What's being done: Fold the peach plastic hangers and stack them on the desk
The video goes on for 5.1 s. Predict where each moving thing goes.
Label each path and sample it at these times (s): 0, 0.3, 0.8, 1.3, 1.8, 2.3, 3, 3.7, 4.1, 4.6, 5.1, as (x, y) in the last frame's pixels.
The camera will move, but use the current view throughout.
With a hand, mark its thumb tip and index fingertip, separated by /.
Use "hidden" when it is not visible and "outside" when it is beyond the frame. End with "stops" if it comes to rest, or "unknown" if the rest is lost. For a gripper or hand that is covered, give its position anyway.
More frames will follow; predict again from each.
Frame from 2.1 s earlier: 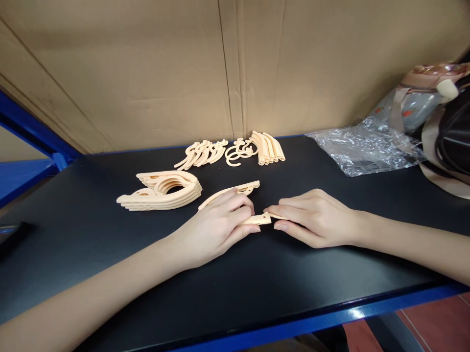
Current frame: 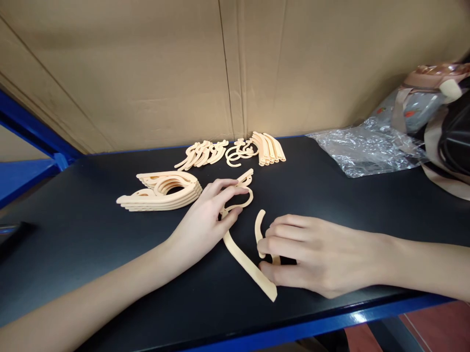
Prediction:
peach folding hanger: (239, 235) (238, 237) (237, 237) (241, 223) (253, 211) (262, 208) (264, 218) (267, 221) (269, 229) (204, 176) (156, 181)
left hand: (240, 206)/(250, 195) (240, 205)/(246, 188) (243, 207)/(247, 189) (236, 197)/(248, 191) (239, 206)/(254, 200) (237, 205)/(254, 194) (262, 250)/(257, 193) (265, 251)/(260, 192) (268, 250)/(269, 199) (211, 197)/(213, 153) (151, 192)/(158, 159)
right hand: (281, 264)/(265, 270) (276, 302)/(266, 277) (281, 341)/(246, 289) (281, 274)/(257, 277) (282, 211)/(263, 216) (284, 191)/(276, 190) (273, 245)/(255, 199) (273, 203)/(268, 214) (270, 214)/(269, 223) (281, 176)/(270, 184) (274, 186)/(267, 191)

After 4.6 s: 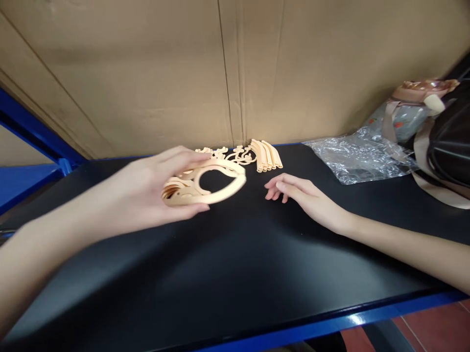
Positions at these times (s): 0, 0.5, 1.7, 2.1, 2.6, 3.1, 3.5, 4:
peach folding hanger: (206, 183) (160, 186) (159, 191) stops
left hand: (211, 202)/(214, 161) (155, 197)/(161, 166) (152, 208)/(161, 172) (149, 205)/(158, 173) stops
right hand: (277, 182)/(267, 190) (272, 192)/(265, 197) (268, 197)/(263, 201) stops

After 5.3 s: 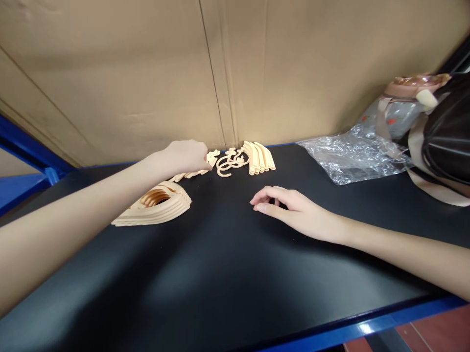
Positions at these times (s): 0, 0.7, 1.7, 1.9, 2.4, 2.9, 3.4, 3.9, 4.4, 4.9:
pair of wavy peach hanger end pieces: hidden (209, 161) (244, 201) (241, 213) (240, 213) (246, 214) (245, 212) (244, 215) (242, 215) (242, 219)
right hand: (256, 207)/(253, 209) (257, 208)/(252, 209) (258, 211)/(253, 197) (259, 212)/(260, 214) (261, 211)/(266, 209) (261, 205)/(261, 203) (260, 207)/(258, 204) (261, 210)/(256, 204) (260, 208)/(254, 202) (260, 210)/(261, 210)

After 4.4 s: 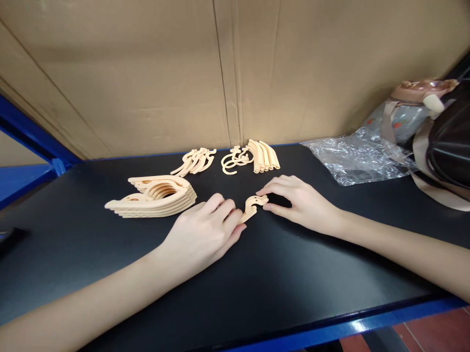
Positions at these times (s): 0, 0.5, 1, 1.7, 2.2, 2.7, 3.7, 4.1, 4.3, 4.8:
peach hanger hook: (228, 165) (228, 165) (228, 165) (228, 165) (228, 169) (223, 186) (207, 235) (203, 210) stops
left hand: (242, 222)/(237, 215) (239, 218)/(242, 217) (233, 204)/(234, 202) (233, 162)/(231, 161) (226, 161)/(223, 165) unknown
right hand: (265, 205)/(259, 199) (265, 206)/(265, 207) (264, 206)/(263, 206) (264, 208)/(261, 208) (264, 206)/(261, 206) (264, 203)/(263, 205) (266, 199)/(263, 199) (283, 156)/(276, 158) (275, 151)/(270, 153) (274, 153)/(271, 156)

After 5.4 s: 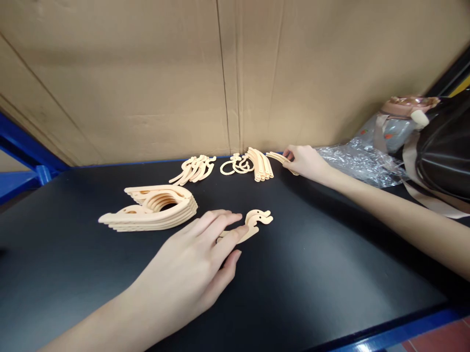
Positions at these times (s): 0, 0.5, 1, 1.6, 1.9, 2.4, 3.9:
pair of wavy peach hanger end pieces: (249, 226) (249, 226) (262, 243) (265, 247) stops
peach hanger hook: (209, 223) (209, 223) (209, 223) (209, 223) (202, 250) (245, 185) (272, 188)
curved peach hanger arm: (283, 161) (297, 178) (269, 204) (266, 207) (264, 208) (262, 210) (255, 240)
curved peach hanger arm: (281, 163) (295, 182) (269, 210) (266, 211) stops
left hand: (234, 246)/(251, 232) (230, 240)/(248, 233) (237, 251)/(259, 249) (203, 217)/(216, 213) (188, 206)/(203, 205) (196, 206)/(210, 205) (236, 197)/(238, 206)
right hand: (285, 163)/(284, 160) (301, 181)/(296, 177) (272, 209)/(268, 204) (226, 228)/(224, 226) (206, 228)/(212, 231) (251, 189)/(254, 191) (282, 194)/(272, 186)

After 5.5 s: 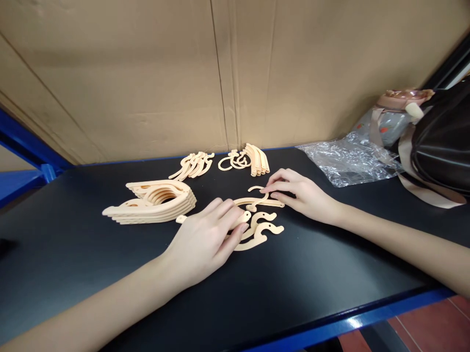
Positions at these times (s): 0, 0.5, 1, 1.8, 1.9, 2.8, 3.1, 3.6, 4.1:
peach hanger hook: (259, 196) (261, 194) (268, 191) (268, 191) (267, 192) (267, 195) stops
curved peach hanger arm: (220, 219) (228, 218) (223, 219) (231, 220) stops
left hand: (244, 223)/(238, 232) (247, 228)/(248, 229) (246, 226)/(239, 234) (248, 226)/(251, 227) (248, 225)/(251, 226) (237, 225)/(257, 216) (228, 227)/(259, 214) stops
right hand: (274, 195)/(263, 195) (269, 194)/(263, 196) (271, 189)/(268, 191) (273, 199)/(267, 189) (273, 200)/(266, 190) (270, 209)/(264, 205) (270, 208)/(264, 207) stops

